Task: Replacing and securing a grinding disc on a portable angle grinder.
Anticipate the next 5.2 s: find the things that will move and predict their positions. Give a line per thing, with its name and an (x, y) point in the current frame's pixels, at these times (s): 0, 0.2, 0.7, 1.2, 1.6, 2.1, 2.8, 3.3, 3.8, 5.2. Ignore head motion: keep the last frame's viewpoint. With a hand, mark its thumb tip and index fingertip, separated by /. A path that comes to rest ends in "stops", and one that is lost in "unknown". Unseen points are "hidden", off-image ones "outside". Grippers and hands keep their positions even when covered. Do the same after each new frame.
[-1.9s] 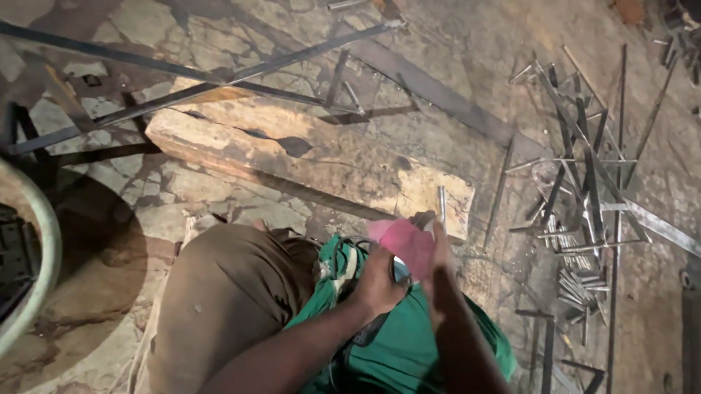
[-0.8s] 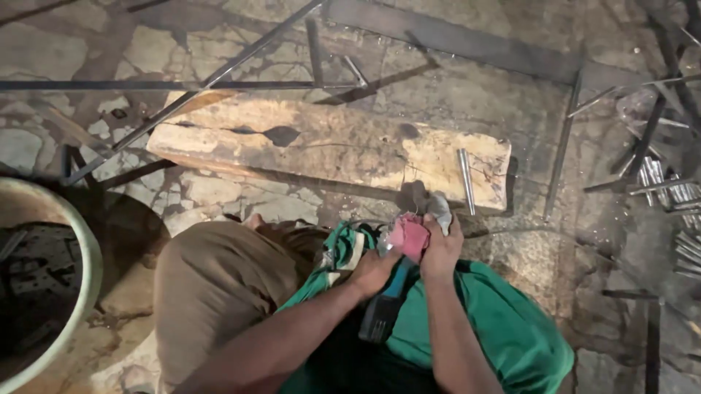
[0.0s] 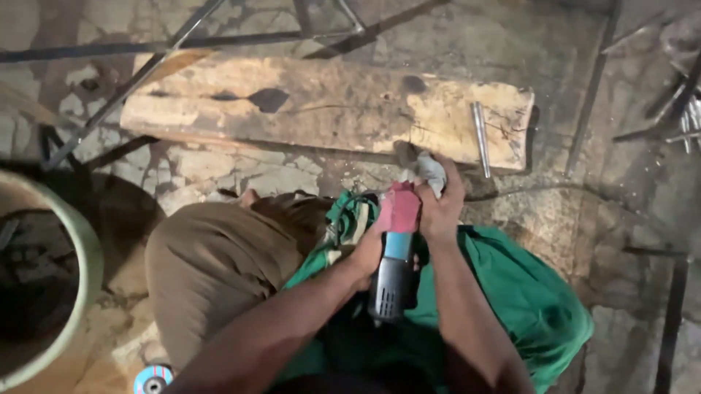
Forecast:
teal angle grinder: (398, 247) (390, 256) (379, 249) (385, 227) (382, 231) (384, 225) (379, 220) (381, 194) (374, 203) (377, 202)
pink and grey cloth: (410, 199) (401, 213) (397, 230) (404, 280) (410, 319) stops
worn grinding disc: hidden hidden hidden (409, 157) (411, 168) (413, 164) (408, 153) (396, 132) (389, 147) (397, 145)
silver lock nut: hidden hidden hidden (409, 157) (416, 165) (407, 165) (408, 153) (396, 132) (394, 140) (407, 145)
left hand: (392, 217)/(416, 240) (379, 203)/(412, 237) (363, 197)/(421, 225) (357, 188)/(408, 235) (357, 190)/(405, 242) (361, 185)/(406, 236) (347, 184)/(402, 226) (396, 222)/(393, 213) (394, 239)/(379, 213) (400, 236)/(380, 213)
right hand: (417, 180)/(426, 158) (407, 193)/(419, 167) (419, 214)/(407, 194) unknown

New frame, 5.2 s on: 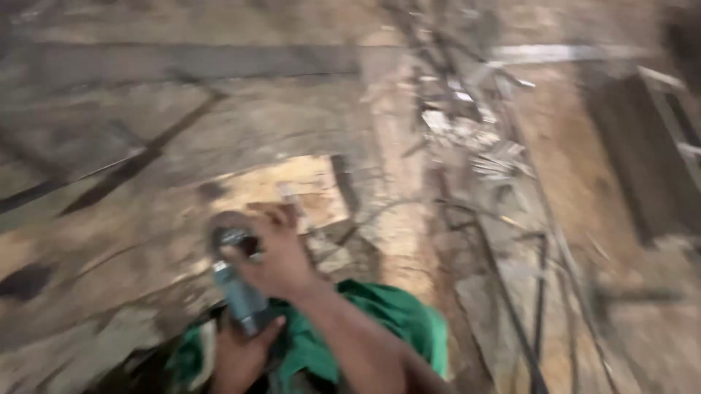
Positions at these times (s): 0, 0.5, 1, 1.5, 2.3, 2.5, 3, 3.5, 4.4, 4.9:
teal angle grinder: (241, 295) (227, 307) (254, 298) (250, 299) (248, 299) (250, 301) (251, 298) (247, 300) (245, 303) (235, 303)
worn grinding disc: (232, 236) (221, 248) (244, 240) (240, 242) (246, 243) (246, 243) (245, 242) (244, 240) (369, 239) (310, 260)
silver lock nut: (235, 241) (236, 250) (245, 244) (240, 248) (266, 231) (265, 230) hidden hidden hidden hidden
left hand: (279, 319)/(250, 304) (264, 326)/(258, 306) (286, 324)/(251, 305) (284, 329)/(244, 315) (283, 334)/(244, 317) (283, 333)/(241, 316) (284, 332)/(238, 315) (279, 332)/(240, 316) (276, 334)/(243, 313) (266, 330)/(234, 314)
right hand: (227, 255)/(228, 226) (232, 264)/(236, 245) (249, 249)/(246, 234) (246, 254)/(240, 240) (275, 234)/(275, 221) (274, 236)/(273, 222) (276, 238)/(273, 223) (271, 242)/(272, 244) (378, 234)/(389, 231) (324, 266)/(314, 259)

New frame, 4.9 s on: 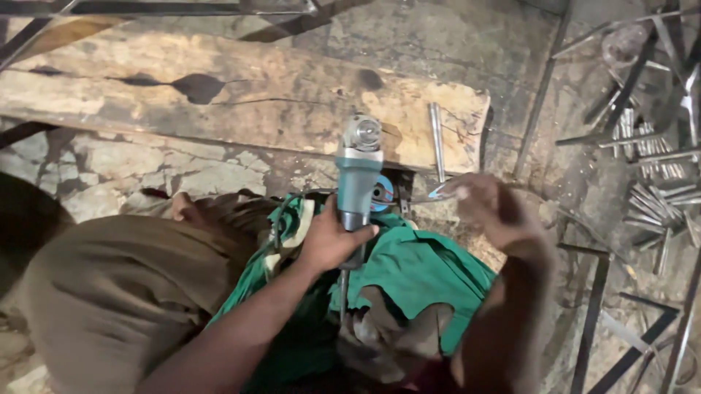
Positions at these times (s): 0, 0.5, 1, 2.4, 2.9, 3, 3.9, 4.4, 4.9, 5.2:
new flap disc with blue label: (379, 194) (380, 191) hidden (475, 101) (369, 122) (368, 122) (375, 121) stops
right hand: (460, 205)/(449, 193) (392, 193)/(394, 189) (393, 191)/(395, 186) (469, 126)/(490, 114) (388, 155)/(374, 136) (389, 156)/(372, 132) (395, 143)/(403, 151) (396, 143)/(402, 150) (404, 133)/(402, 138) (437, 154)/(436, 143)

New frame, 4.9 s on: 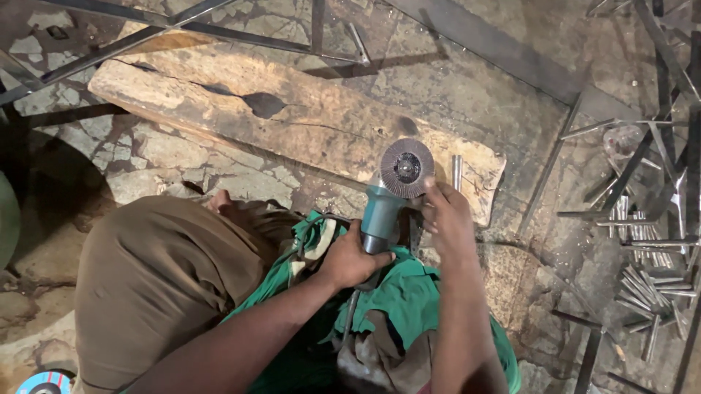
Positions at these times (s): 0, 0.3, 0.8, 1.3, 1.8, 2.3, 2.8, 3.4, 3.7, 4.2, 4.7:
silver lock nut: hidden hidden (436, 172) (403, 165) stops
left hand: (391, 259)/(363, 231) (390, 258)/(361, 228) (390, 258)/(353, 221) (390, 258)/(361, 227) stops
right hand: (431, 184)/(426, 188) (455, 208)/(455, 199) (433, 180)/(435, 160) (413, 172)/(416, 162) (407, 178)/(415, 166) (405, 175)/(414, 162) (404, 175)/(411, 163) (412, 175)/(412, 164) (406, 176)/(406, 161) stops

